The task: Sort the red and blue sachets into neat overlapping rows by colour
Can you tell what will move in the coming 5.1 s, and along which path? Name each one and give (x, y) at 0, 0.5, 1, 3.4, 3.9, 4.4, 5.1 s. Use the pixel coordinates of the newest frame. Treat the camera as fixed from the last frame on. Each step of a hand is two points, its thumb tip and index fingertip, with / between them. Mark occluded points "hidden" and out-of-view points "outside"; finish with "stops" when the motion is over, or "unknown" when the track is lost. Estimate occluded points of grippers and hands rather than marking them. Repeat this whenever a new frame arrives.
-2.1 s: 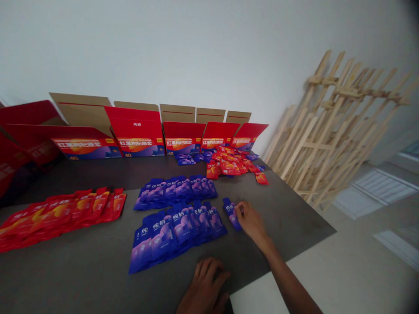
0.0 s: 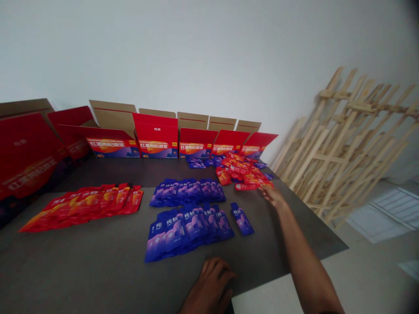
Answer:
red sachet: (248, 187) (260, 201) (260, 214) hidden hidden outside outside
red sachet: hidden (254, 190) (254, 190) (254, 190) (254, 190) (210, 225) (119, 287)
left hand: (225, 295)/(237, 279) (225, 293)/(238, 281) (225, 280)/(228, 248) unknown
right hand: (260, 184)/(259, 185) (271, 196)/(273, 198) (269, 207)/(272, 209) (261, 195)/(260, 206) (255, 189)/(257, 189) (218, 222)/(215, 229) (155, 285)/(145, 290)

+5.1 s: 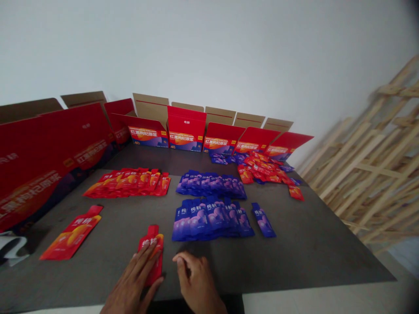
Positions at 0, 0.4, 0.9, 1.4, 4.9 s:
red sachet: (151, 254) (103, 232) (95, 231) stops
left hand: (159, 277)/(159, 248) (110, 252)/(118, 229) (102, 247)/(110, 226) unknown
right hand: (179, 260)/(170, 263) (182, 262)/(173, 269) (181, 262)/(173, 271) (286, 206)/(279, 209) (286, 198)/(283, 198)

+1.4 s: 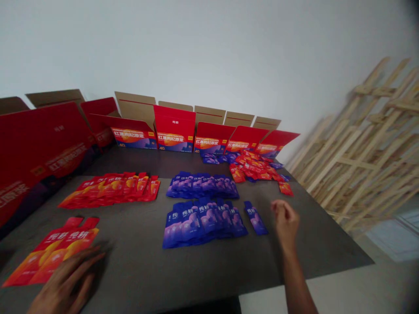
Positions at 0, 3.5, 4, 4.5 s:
red sachet: (285, 188) hidden (96, 239) (94, 237)
red sachet: hidden hidden (262, 176) (267, 183)
right hand: (276, 203)/(270, 206) (276, 195)/(273, 195) (262, 176)/(261, 178) (270, 179)/(267, 183)

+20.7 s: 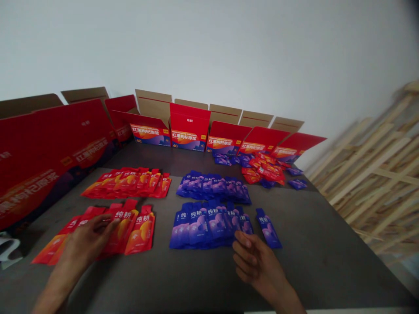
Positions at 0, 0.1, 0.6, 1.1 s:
right hand: (243, 234)/(248, 248) (249, 233)/(254, 247) (235, 254)/(234, 277) (142, 288)/(142, 246)

